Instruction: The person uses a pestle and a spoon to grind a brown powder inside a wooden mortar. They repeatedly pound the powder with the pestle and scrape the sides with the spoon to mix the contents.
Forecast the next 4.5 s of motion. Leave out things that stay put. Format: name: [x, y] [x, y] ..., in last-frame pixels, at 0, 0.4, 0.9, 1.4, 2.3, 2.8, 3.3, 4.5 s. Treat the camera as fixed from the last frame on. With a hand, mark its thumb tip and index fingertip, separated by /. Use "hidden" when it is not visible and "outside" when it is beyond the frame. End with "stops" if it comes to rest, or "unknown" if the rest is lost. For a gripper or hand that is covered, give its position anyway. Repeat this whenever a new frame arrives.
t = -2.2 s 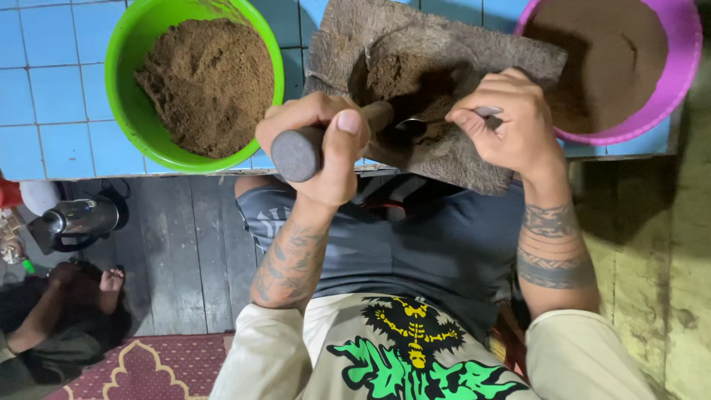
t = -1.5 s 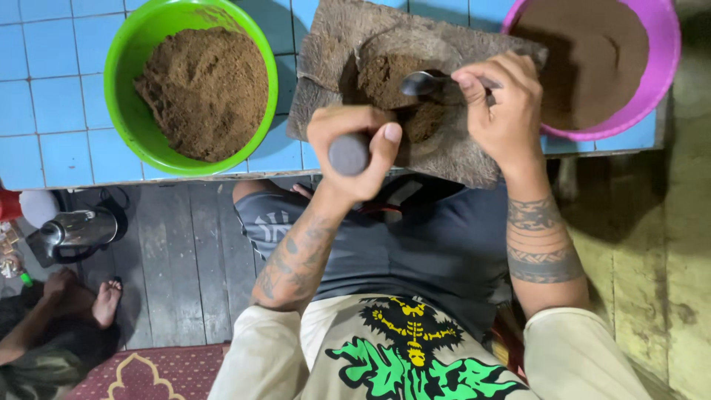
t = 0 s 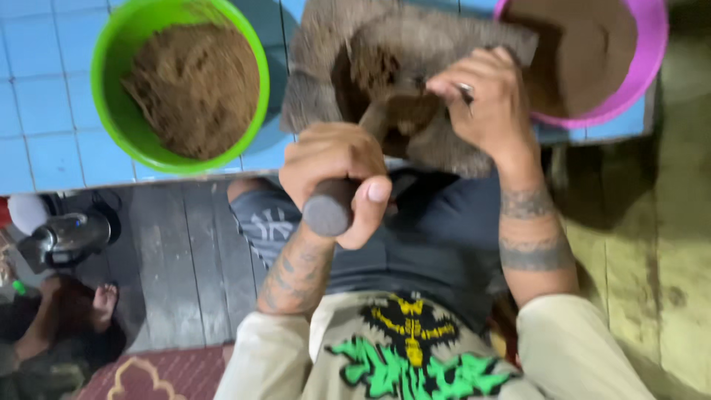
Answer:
wooden pestle: [355, 158] [350, 151] [354, 146] [369, 141] [361, 130] [356, 124] [368, 146] [377, 134]
metal spoon: [433, 87] [428, 85] [435, 83] [433, 84] [419, 86] [428, 86] [431, 87] [442, 67]
left hand: [392, 175]/[375, 200] [382, 155]/[366, 187] [377, 130]/[370, 169] [404, 154]/[382, 177] [388, 127]/[375, 158] [386, 128]/[358, 162] [403, 179]/[385, 199] [408, 115]/[380, 150]
right hand: [431, 80]/[432, 89] [426, 86]/[427, 94] [436, 84]/[434, 94] [443, 75]/[438, 90] [424, 94]/[415, 86] [426, 90]/[431, 91] [439, 87]/[431, 94] [445, 69]/[439, 68]

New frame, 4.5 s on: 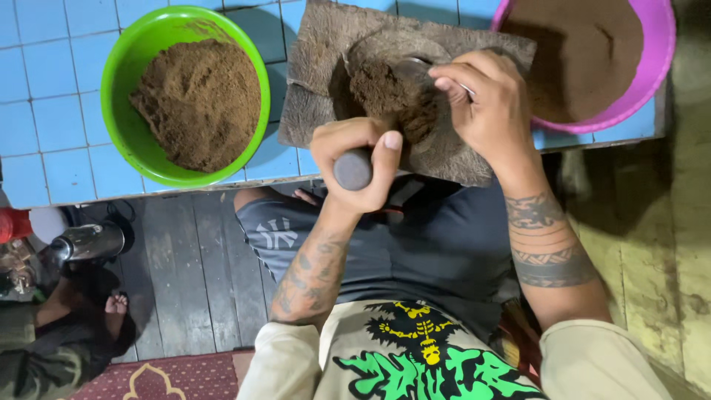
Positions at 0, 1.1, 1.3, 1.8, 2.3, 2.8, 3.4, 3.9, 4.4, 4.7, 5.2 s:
wooden pestle: [364, 150] [361, 169] [363, 154] [373, 150] [363, 150] [374, 146] [368, 161] [370, 194] [374, 171] [372, 136] [375, 147]
metal spoon: [435, 76] [422, 93] [423, 83] [423, 82] [429, 76] [432, 74] [430, 91] [432, 92] [428, 90] [431, 72] [417, 83]
left hand: [394, 131]/[369, 165] [397, 201]/[374, 221] [385, 160]/[373, 185] [407, 163]/[381, 183] [383, 163]/[365, 189] [406, 159]/[384, 184] [400, 184]/[372, 211] [415, 256]/[388, 275] [410, 192]/[376, 224] [398, 123]/[374, 161] [407, 157]/[385, 188]
right hand: [439, 78]/[433, 77] [423, 96]/[420, 102] [430, 97]/[418, 86] [428, 89]/[421, 78] [442, 76]/[427, 71] [436, 73]/[437, 73] [429, 88]/[430, 94] [434, 83]/[440, 98] [429, 80]/[437, 97] [436, 73]/[425, 70] [419, 101]/[407, 82]

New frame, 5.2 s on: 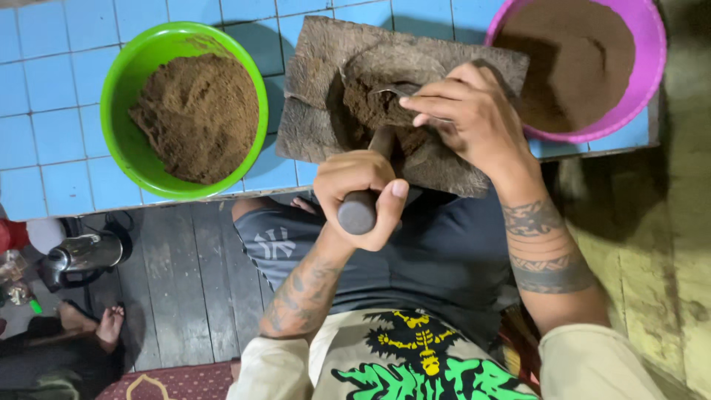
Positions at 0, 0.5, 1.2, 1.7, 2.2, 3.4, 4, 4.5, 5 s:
wooden pestle: [371, 167] [341, 156] [329, 192] [343, 185] [346, 194] [350, 174] [341, 189] [342, 189] [347, 195]
metal spoon: [413, 100] [420, 97] [428, 107] [429, 108] [426, 109] [420, 96] [420, 109] [417, 113] [413, 108]
left hand: [402, 177]/[381, 206] [357, 147]/[344, 180] [348, 218]/[330, 241] [357, 201]/[334, 228] [377, 222]/[349, 242] [387, 184]/[360, 209] [372, 219]/[342, 237] [363, 215]/[344, 231] [374, 273]/[357, 250]
right hand: [415, 117]/[403, 100] [421, 97]/[423, 100] [426, 104]/[428, 109] [423, 106]/[426, 113] [426, 106]/[430, 115] [419, 102]/[420, 95] [419, 109]/[419, 115] [413, 117]/[419, 119] [419, 112]/[416, 112]

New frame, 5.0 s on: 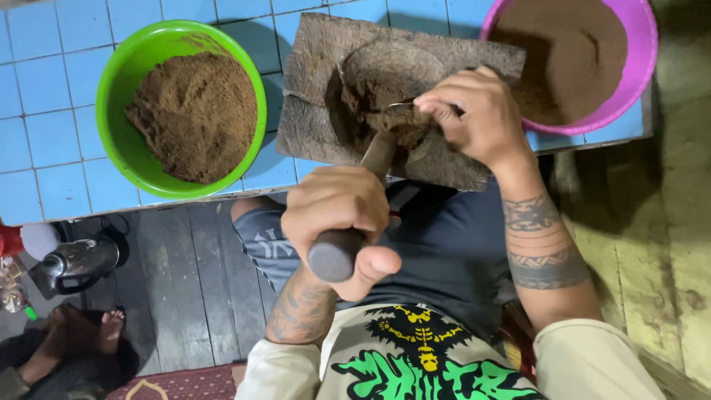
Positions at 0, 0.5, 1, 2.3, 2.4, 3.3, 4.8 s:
wooden pestle: [361, 187] [365, 175] [363, 183] [356, 172] [352, 175] [358, 178] [361, 169]
metal spoon: [418, 104] [424, 98] [429, 101] [415, 90] [419, 93] [416, 98] [419, 76]
left hand: [391, 259]/[370, 241] [392, 185]/[375, 208] [393, 204]/[363, 230] [374, 165]/[354, 194] [375, 163]/[350, 196] [375, 177]/[362, 198] [390, 159]/[370, 189]
right hand: [424, 108]/[420, 109] [438, 88]/[428, 95] [431, 99]/[426, 101] [410, 88]/[417, 91] [420, 83]/[425, 88] [422, 86]/[424, 90] [438, 70]/[429, 71]

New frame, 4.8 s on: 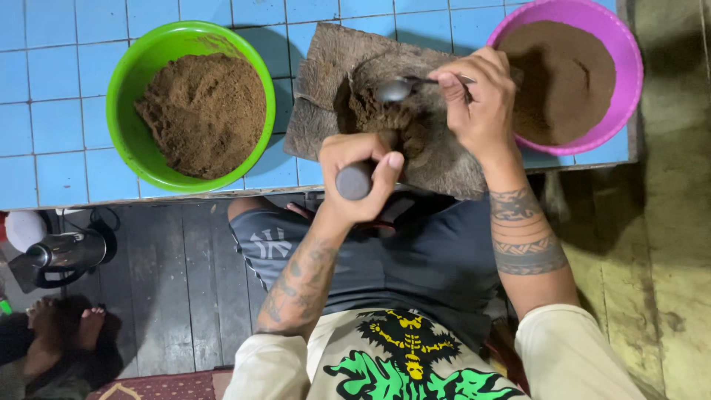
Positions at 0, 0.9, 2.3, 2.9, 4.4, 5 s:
wooden pestle: [370, 159] [373, 164] [363, 164] [371, 139] [374, 147] [369, 143]
metal spoon: [423, 82] [428, 95] [417, 103] [423, 82] [420, 84] [423, 98]
left hand: [398, 149]/[377, 179] [400, 170]/[380, 199] [399, 175]/[374, 203] [396, 131]/[374, 158] [399, 141]/[375, 171] [402, 123]/[378, 166]
right hand: [442, 77]/[432, 78] [437, 85]/[432, 89] [427, 93]/[423, 102] [436, 80]/[429, 82] [432, 85]/[422, 83] [427, 79]/[433, 96]

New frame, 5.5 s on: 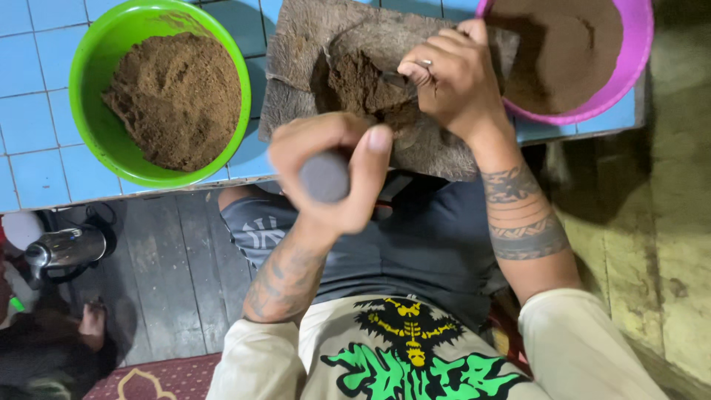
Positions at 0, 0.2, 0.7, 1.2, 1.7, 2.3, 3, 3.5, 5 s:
wooden pestle: [347, 144] [339, 150] [349, 158] [345, 155] [354, 112] [358, 133] [337, 177] [342, 159] [322, 140]
left hand: [383, 129]/[366, 169] [370, 144]/[352, 183] [383, 148]/[356, 188] [380, 150]/[358, 186] [389, 101]/[362, 140] [388, 119]/[364, 154] [389, 226]/[357, 245] [382, 170]/[350, 203] [355, 116]/[341, 161]
right hand: [402, 70]/[411, 77] [414, 63]/[410, 74] [419, 60]/[413, 65] [421, 58]/[412, 61] [417, 66]/[405, 64] [414, 51]/[413, 57] [404, 65]/[404, 76] [405, 66]/[403, 76] [417, 60]/[411, 60]

